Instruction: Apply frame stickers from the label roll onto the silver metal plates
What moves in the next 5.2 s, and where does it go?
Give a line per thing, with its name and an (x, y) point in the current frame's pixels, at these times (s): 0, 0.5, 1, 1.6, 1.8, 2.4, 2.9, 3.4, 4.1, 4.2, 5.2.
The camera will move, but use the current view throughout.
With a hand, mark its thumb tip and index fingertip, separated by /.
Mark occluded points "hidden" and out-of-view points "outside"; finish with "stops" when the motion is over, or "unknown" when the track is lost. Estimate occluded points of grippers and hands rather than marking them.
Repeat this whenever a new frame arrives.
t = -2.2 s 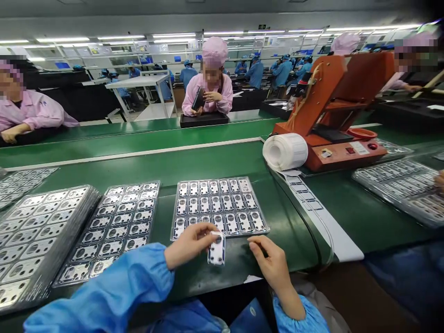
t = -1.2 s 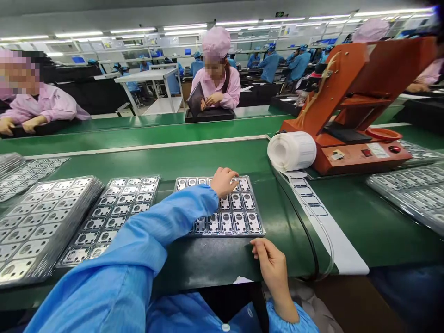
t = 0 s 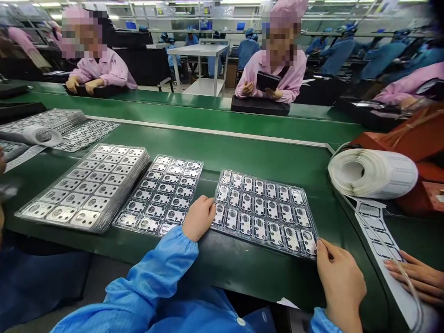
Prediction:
silver metal plate with black frame: (297, 196) (298, 198) (287, 171) (195, 153) (179, 161) (155, 161) (155, 161) (157, 159) (157, 159) (157, 159) hidden
clear tray of framed plates: (264, 211) (267, 216) (251, 197) (172, 201) (158, 209) (146, 203) (145, 198) (229, 183) stops
left hand: (214, 203)/(216, 204) (218, 204)/(222, 199) (201, 198)/(204, 189) (147, 240)/(154, 216) (146, 251)/(150, 229) (154, 246)/(155, 236) (147, 235)/(157, 247) (164, 246)/(164, 247) (217, 281)/(225, 265) (226, 287)/(233, 270) outside

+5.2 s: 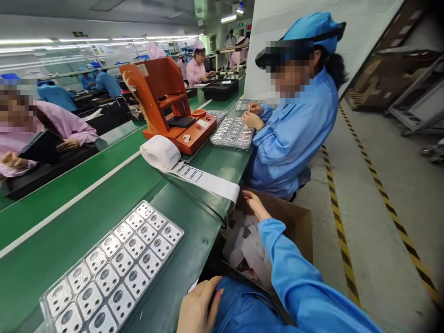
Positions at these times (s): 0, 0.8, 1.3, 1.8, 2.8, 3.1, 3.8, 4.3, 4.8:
white backing strip of the label roll: (214, 184) (234, 207) (231, 200) (227, 201) (228, 203) (229, 203) (229, 206) (231, 207) (208, 198)
left hand: (222, 293)/(224, 278) (238, 258)/(235, 246) (248, 241)/(233, 224) (248, 238)/(239, 225) (240, 229)/(242, 228) (242, 229)/(246, 229) (234, 225)/(247, 227) (245, 227)/(248, 223) (248, 300)/(239, 279)
right hand: (238, 196)/(239, 195) (253, 239)/(251, 240) (260, 244)/(252, 242) (253, 232)/(248, 217) (250, 217)/(244, 215) (254, 215)/(252, 220) (262, 221)/(265, 230) (301, 265)/(280, 261) unknown

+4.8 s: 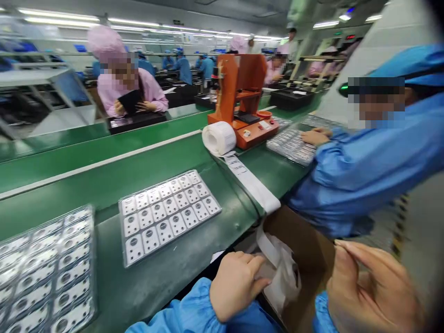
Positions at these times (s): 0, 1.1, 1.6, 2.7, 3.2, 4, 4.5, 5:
black frame sticker: hidden (186, 239) (197, 235) (186, 243) (191, 236) (184, 243) stops
silver metal plate: (134, 248) (137, 255) (159, 255) (177, 246) stops
left hand: (270, 284)/(264, 265) (142, 262)/(135, 243) (162, 253)/(161, 242) (174, 241)/(182, 237) (170, 235)/(183, 237) (167, 234)/(187, 235) (168, 234)/(186, 237) (171, 234)/(185, 237)

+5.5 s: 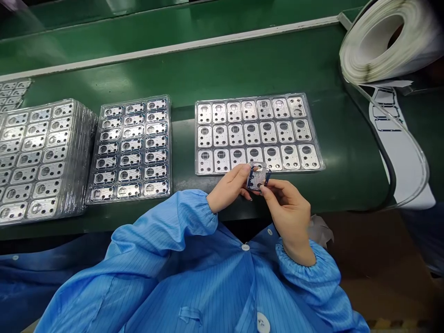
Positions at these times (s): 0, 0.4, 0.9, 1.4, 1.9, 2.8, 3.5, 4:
left hand: (252, 164)/(259, 171) (250, 161)/(259, 170) (247, 157)/(259, 169) (249, 158)/(259, 169) (251, 160)/(259, 170) (264, 182)/(258, 171) (260, 181)/(257, 170) (259, 180)/(258, 171)

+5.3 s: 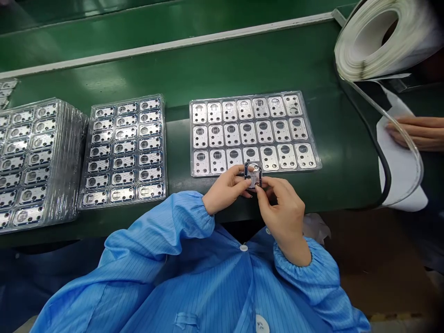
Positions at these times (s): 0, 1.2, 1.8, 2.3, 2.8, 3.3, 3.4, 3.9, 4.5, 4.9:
left hand: (258, 181)/(254, 171) (259, 187)/(253, 170) (260, 188)/(257, 174) (262, 187)/(257, 174) (263, 189)/(258, 175) (262, 190)/(258, 176) (261, 189)/(259, 176) (262, 190)/(259, 176) (265, 188)/(261, 179) (261, 189)/(261, 179)
right hand: (263, 186)/(257, 181) (265, 196)/(257, 187) (263, 189)/(262, 184) (265, 187)/(261, 185) (267, 189)/(262, 184) (265, 189)/(262, 185) (266, 189)/(262, 184) (265, 189)/(268, 176) (269, 183)/(267, 171) (267, 182)/(266, 176)

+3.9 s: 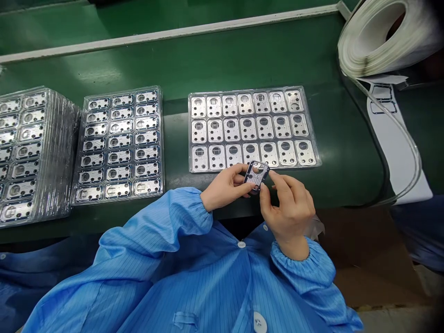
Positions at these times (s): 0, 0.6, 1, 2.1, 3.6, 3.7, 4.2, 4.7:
black frame sticker: (256, 175) (257, 178) (254, 179) (258, 184) (261, 187) (261, 187) (261, 186) (260, 181)
silver metal plate: (256, 175) (257, 178) (254, 179) (258, 184) (261, 187) (261, 187) (261, 186) (260, 181)
left hand: (262, 187)/(258, 172) (265, 185)/(260, 176) (261, 186)/(260, 176) (261, 191)/(257, 194) (263, 184)/(264, 194) (263, 184)/(261, 196) (260, 182)/(255, 197) (257, 174)/(256, 187)
right hand: (264, 186)/(268, 173) (269, 179)/(267, 168) (266, 179)/(266, 173) (268, 184)/(267, 182) (271, 180)/(268, 178) (272, 181)/(269, 178) (274, 180)/(272, 169) (275, 185)/(269, 183)

